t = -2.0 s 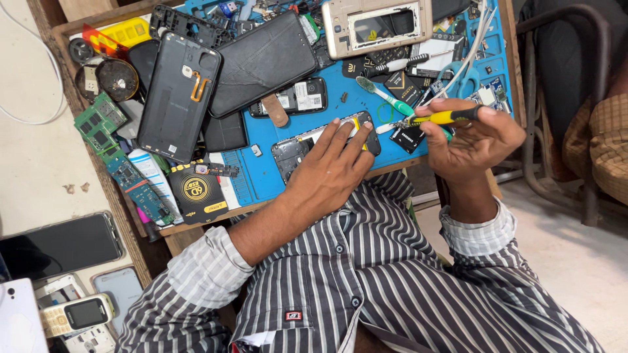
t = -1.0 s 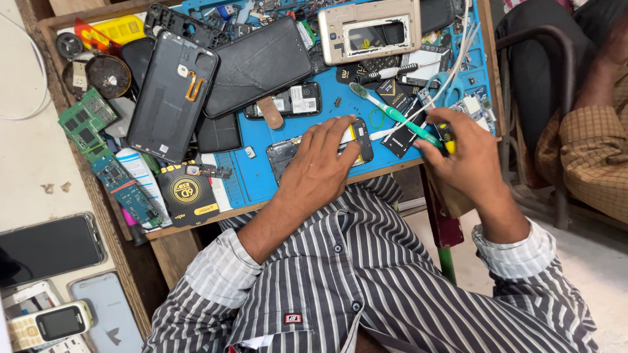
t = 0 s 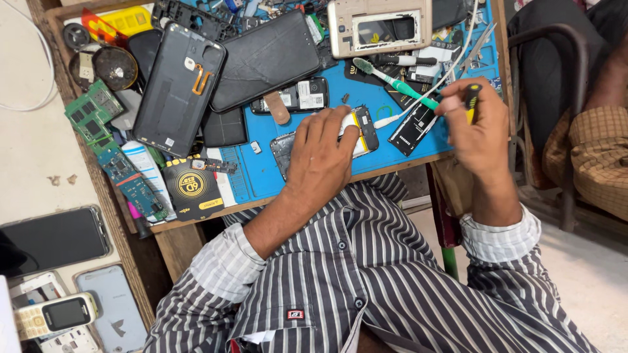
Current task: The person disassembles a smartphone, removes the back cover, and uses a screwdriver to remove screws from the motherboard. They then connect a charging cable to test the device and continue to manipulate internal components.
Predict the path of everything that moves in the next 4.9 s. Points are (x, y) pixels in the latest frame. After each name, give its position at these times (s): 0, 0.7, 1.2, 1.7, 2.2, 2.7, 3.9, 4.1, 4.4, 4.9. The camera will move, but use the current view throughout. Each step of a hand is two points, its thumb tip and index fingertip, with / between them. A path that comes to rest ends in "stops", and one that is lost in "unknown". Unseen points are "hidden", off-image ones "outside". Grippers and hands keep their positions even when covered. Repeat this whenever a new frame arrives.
yellow and black screwdriver: (471, 106) (419, 125) (413, 130) (404, 130) (396, 129) hidden (401, 129) (414, 130) (406, 135) (408, 130)
left hand: (346, 142)/(350, 129) (354, 165)/(358, 156) (351, 167)/(351, 160) (353, 166)/(351, 158) (343, 157)/(342, 151) (324, 151)/(319, 142) (342, 149)/(338, 140) (346, 148)/(340, 140) stops
right hand: (448, 102)/(449, 95) (406, 131)/(449, 120) (401, 139)/(441, 129) (388, 138)/(426, 129) (376, 137)/(411, 117) (358, 145)/(374, 128) (381, 137)/(410, 116) (389, 139)/(458, 119) (383, 141)/(447, 123) (386, 134)/(451, 114)

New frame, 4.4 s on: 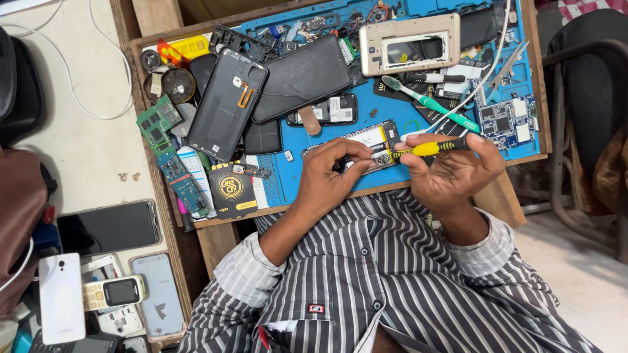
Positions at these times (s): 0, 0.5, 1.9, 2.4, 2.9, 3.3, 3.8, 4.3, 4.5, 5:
yellow and black screwdriver: (427, 149) (429, 144) (441, 142) (441, 142) (431, 143) (425, 138) (426, 139) (430, 139) (427, 139) (427, 143)
left hand: (371, 162)/(367, 154) (372, 162)/(369, 154) (389, 173)/(390, 142) (389, 176)/(390, 148) (387, 177)/(388, 149) (388, 177)/(389, 147) (390, 178)/(392, 143) (388, 180)/(392, 145) (390, 181)/(391, 143) (390, 180)/(394, 138)
right hand: (405, 155)/(466, 137) (409, 149)/(472, 129) (425, 146)/(473, 135) (423, 148)/(473, 136) (415, 151)/(460, 138) (402, 147)/(441, 118) (402, 153)/(444, 130) (407, 153)/(445, 125) (409, 148)/(442, 126) (407, 153)/(441, 129)

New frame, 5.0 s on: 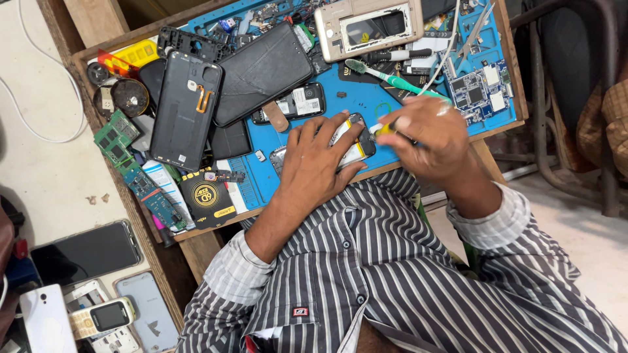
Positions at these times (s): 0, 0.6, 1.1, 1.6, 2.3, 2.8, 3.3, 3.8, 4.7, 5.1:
yellow and black screwdriver: (388, 127) (390, 124) (498, 101) (505, 99) (429, 105) (426, 111) (425, 110) (420, 105) (426, 107) (431, 108)
left hand: (362, 167)/(360, 123) (361, 169)/(361, 128) (364, 169)/(361, 139) (360, 167)/(356, 134) (371, 160)/(361, 144) (368, 154)/(359, 144) (367, 154)/(357, 143) (369, 154)/(357, 147) (367, 153)/(360, 144) (360, 151)/(359, 142)
right hand: (371, 139)/(398, 112) (369, 144)/(404, 116) (488, 104)/(556, 89) (499, 103)/(563, 87) (431, 107)/(467, 80) (429, 113)/(466, 89) (428, 110)/(464, 86) (428, 109)/(460, 77) (427, 110)/(464, 84) (433, 112)/(473, 86)

